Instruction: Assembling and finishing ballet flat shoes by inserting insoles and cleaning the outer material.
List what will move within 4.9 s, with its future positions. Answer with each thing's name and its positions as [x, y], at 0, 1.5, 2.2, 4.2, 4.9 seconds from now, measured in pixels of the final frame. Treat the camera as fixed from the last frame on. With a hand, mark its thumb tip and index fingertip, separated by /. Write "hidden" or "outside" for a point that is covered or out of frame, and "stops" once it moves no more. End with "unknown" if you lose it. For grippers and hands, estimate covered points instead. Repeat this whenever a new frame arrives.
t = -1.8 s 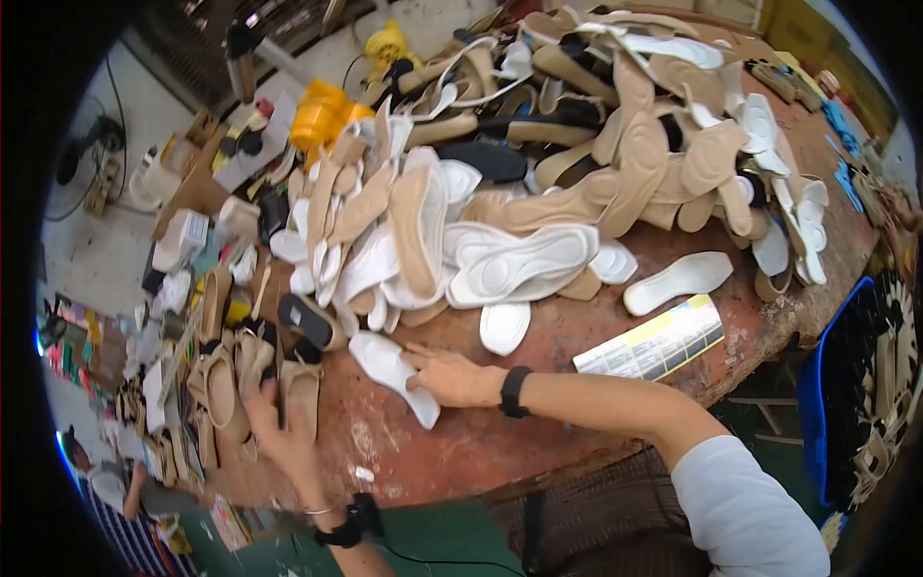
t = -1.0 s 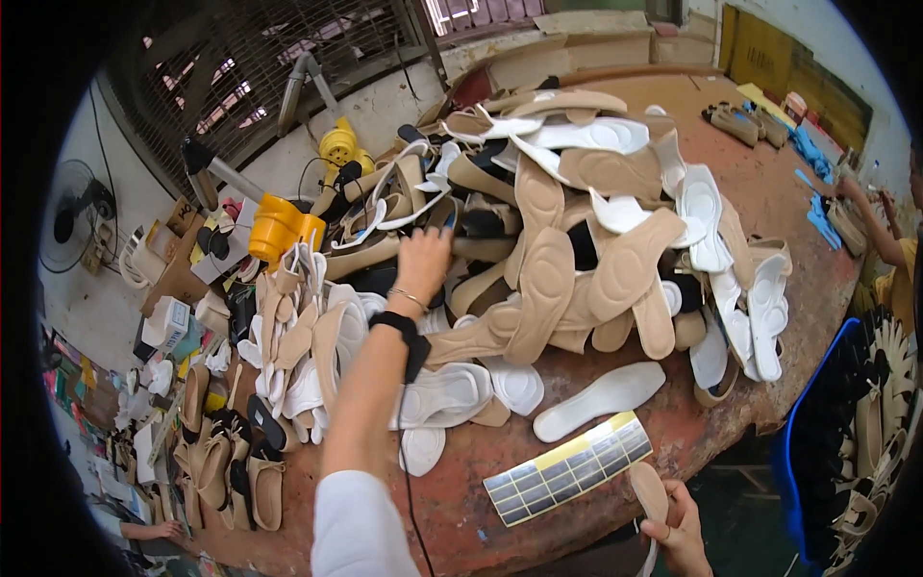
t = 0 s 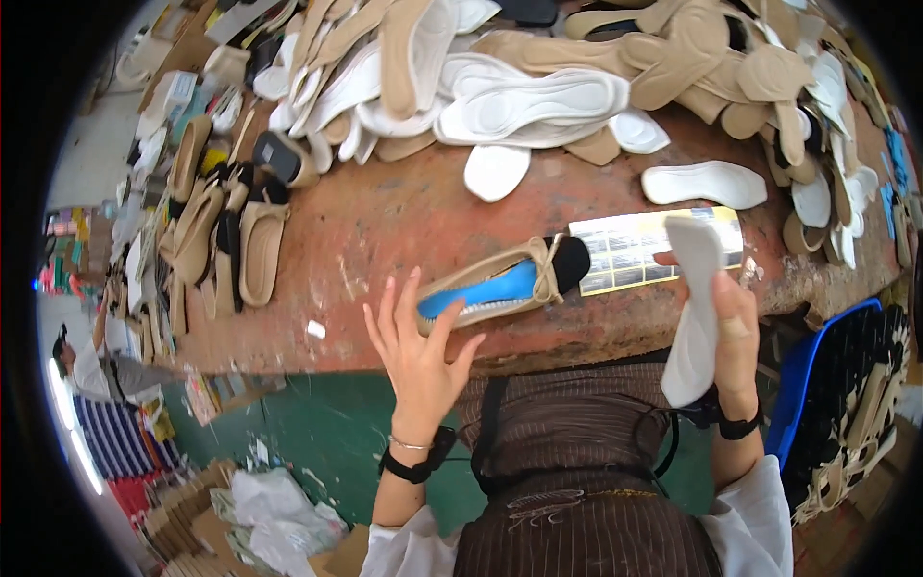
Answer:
beige ballet flat with black toe: [500, 281] [455, 316] [447, 311] [460, 284] [393, 319]
white and tan padded insole: [694, 310] [609, 175] stops
white and tan padded insole: [704, 183] [602, 230] [472, 313] [461, 291] hidden
left hand: [462, 336]/[450, 320] [467, 371]/[355, 347] [472, 392]/[337, 375] [519, 375]/[503, 355] [436, 243]/[431, 223]
right hand: [722, 272]/[672, 262] [639, 280]/[625, 208] [458, 366]/[434, 356] [478, 327]/[458, 288] [533, 286]/[527, 273]

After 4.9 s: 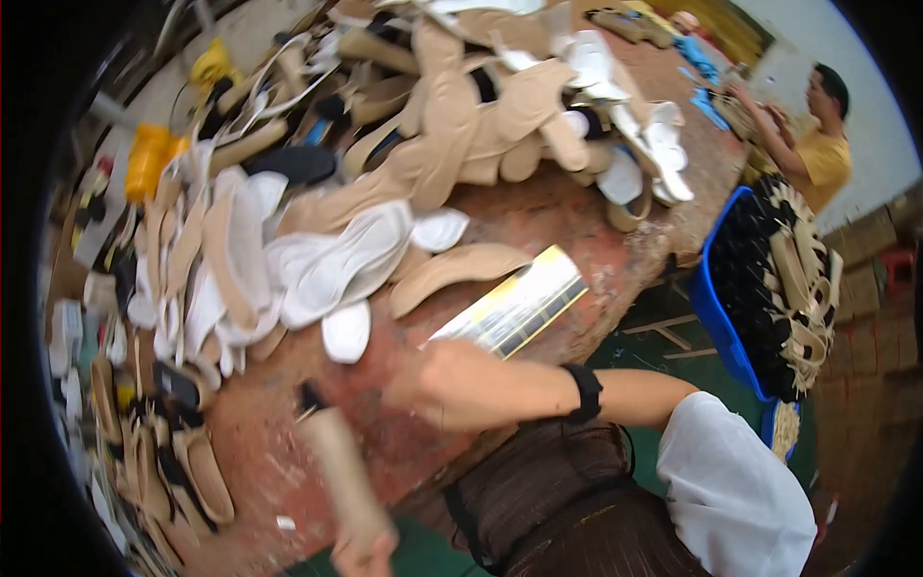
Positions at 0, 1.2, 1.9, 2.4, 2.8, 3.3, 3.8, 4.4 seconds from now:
white and tan padded insole: [457, 270] [638, 327] [611, 304] [599, 335] [583, 328] [491, 390] [450, 423] [449, 418]
beige ballet flat with black toe: hidden [576, 227] [437, 253] stops
beige ballet flat with black toe: hidden hidden [401, 77] [367, 115] [421, 406] [435, 420] [433, 419] [427, 427]
left hand: [343, 392]/[331, 376] [578, 274]/[575, 268] [396, 168]/[390, 144] [355, 167]/[344, 165] [492, 425]/[403, 392] [423, 474]/[396, 458] [447, 466]/[333, 473] [399, 466]/[389, 448]
right hand: [435, 391]/[426, 382] [651, 288]/[607, 286] [607, 258]/[573, 274] [606, 289]/[565, 306] [586, 274]/[542, 299] [476, 437]/[452, 431] [429, 468]/[408, 460] [439, 461]/[417, 453]

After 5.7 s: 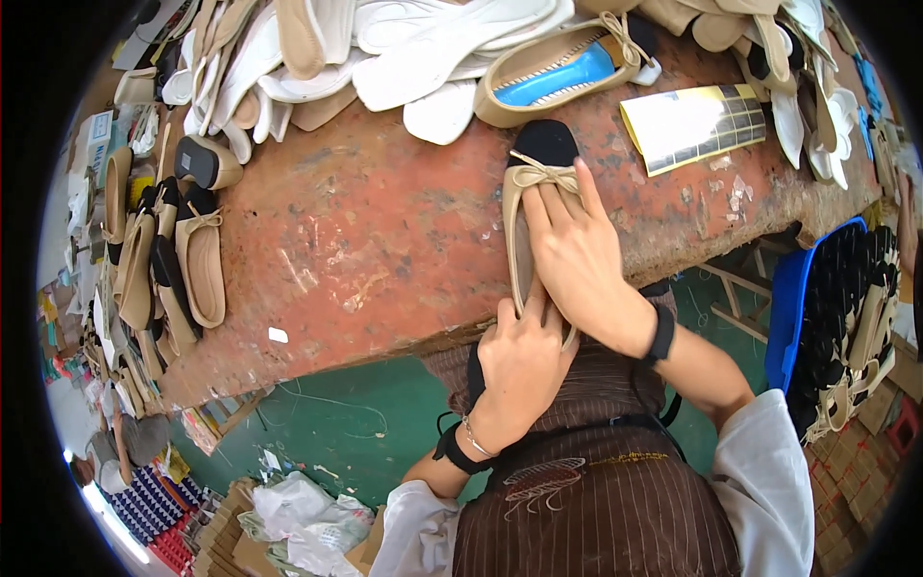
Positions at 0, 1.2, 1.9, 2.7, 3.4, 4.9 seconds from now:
beige ballet flat with black toe: [565, 69] [565, 69] [510, 227] [485, 260] [470, 258] [541, 211]
beige ballet flat with black toe: [542, 224] [112, 290] hidden hidden hidden [125, 281]
white and tan padded insole: hidden outside [722, 168] [500, 259] [489, 249] [546, 229]
left hand: [563, 333]/[551, 305] [176, 344]/[148, 332] [470, 308]/[459, 301] [486, 344]/[347, 302] [411, 317]/[398, 297] [554, 338]/[540, 311]
right hand: [543, 243]/[537, 186] [660, 3]/outside [748, 165]/[697, 91] [468, 320]/[453, 304] [478, 314]/[468, 301] [525, 251]/[509, 200]

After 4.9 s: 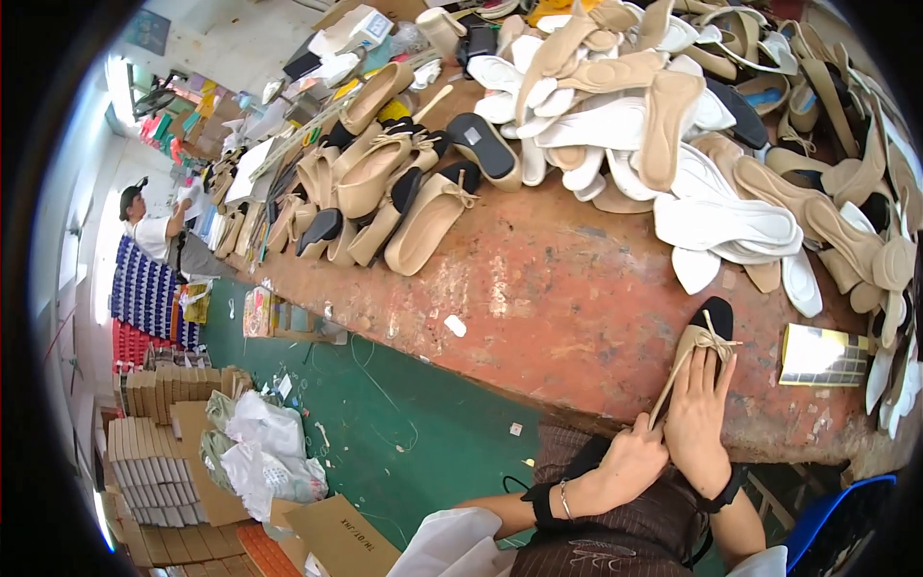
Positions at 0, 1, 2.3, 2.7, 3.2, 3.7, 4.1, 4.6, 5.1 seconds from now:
beige ballet flat with black toe: [695, 368] [671, 374] [637, 361] [388, 216] hidden hidden hidden hidden hidden
beige ballet flat with black toe: [368, 170] [379, 174] [626, 358] [339, 202] hidden hidden hidden hidden hidden
white and tan padded insole: [691, 382] [666, 389] [631, 374] hidden hidden hidden hidden hidden hidden
beige ballet flat with black toe: hidden hidden [830, 182] [830, 182] [830, 182] [749, 85] [716, 336] [675, 405] [683, 375]
left hand: [653, 461]/[658, 437] [382, 208]/[363, 193] [633, 390]/[622, 359] [343, 231]/[320, 200] [783, 197]/[805, 170] [694, 68]/[692, 62] [632, 345]/[670, 399] [623, 440]/[637, 465] [614, 386]/[620, 355]
right hand: [683, 388]/[696, 348] [815, 346]/[816, 331] unknown

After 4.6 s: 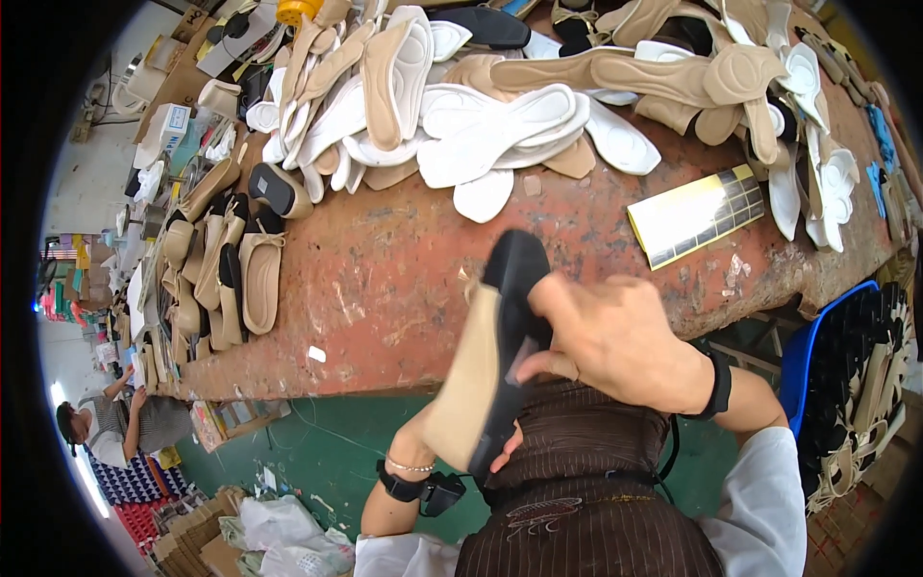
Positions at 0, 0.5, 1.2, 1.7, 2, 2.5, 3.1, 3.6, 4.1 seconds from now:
beige ballet flat with black toe: [487, 351] [516, 308] [497, 321] [485, 324] [490, 317] [477, 317] [510, 305] [513, 294] [520, 289]
white and tan padded insole: [498, 136] [505, 133] [691, 282] [527, 303] [507, 325] [502, 322] [514, 308] [513, 311] [520, 306]
left hand: [484, 397]/[523, 413] [463, 347]/[459, 314] [463, 371]/[448, 347] [487, 379]/[369, 349] [488, 383]/[369, 352] [490, 393]/[381, 339] [525, 379]/[503, 342] [549, 386]/[540, 362] [549, 391]/[537, 375]
right hand: [531, 366]/[556, 305] [518, 137]/[502, 127] [696, 266]/[681, 284] [516, 336]/[491, 274] [482, 367]/[475, 354] [470, 378]/[443, 367] [524, 275]/[516, 247] [523, 301]/[511, 274] [533, 329]/[532, 279]

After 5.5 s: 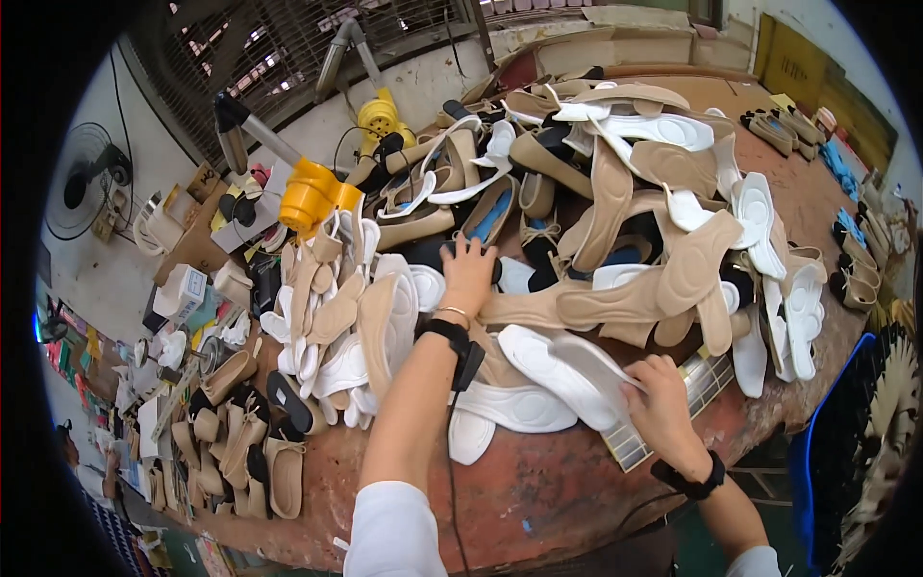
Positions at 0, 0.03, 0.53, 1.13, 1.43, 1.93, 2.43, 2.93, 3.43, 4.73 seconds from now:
beige ballet flat with black toe: [447, 258] [447, 259] [396, 422] [465, 492] [465, 503] [502, 513] [488, 532] [490, 534] [490, 533] [516, 505]
white and tan padded insole: [594, 368] [604, 366] [666, 423] [620, 488] [587, 426] stops
white and tan padded insole: [695, 263] [695, 263] [695, 263] [695, 263] [695, 263] [718, 250] [538, 517] [507, 528] [519, 525] [516, 518]
left hand: [476, 275]/[491, 242] [474, 274]/[487, 243] [390, 512]/[335, 488] [507, 544]/[499, 517] [490, 529]/[486, 519] [496, 550]/[481, 537] [488, 567]/[433, 538] outside/[396, 549] [475, 569]/[440, 538] [558, 568]/[547, 558]
right hand: [626, 385]/[629, 365] [636, 383]/[638, 364] [680, 418]/[657, 365] [621, 456]/[597, 438] [661, 317]/[676, 286] [730, 253]/[720, 237] [530, 539]/[514, 510] [486, 563]/[478, 556] [481, 575]/[458, 562] [518, 517]/[507, 485]

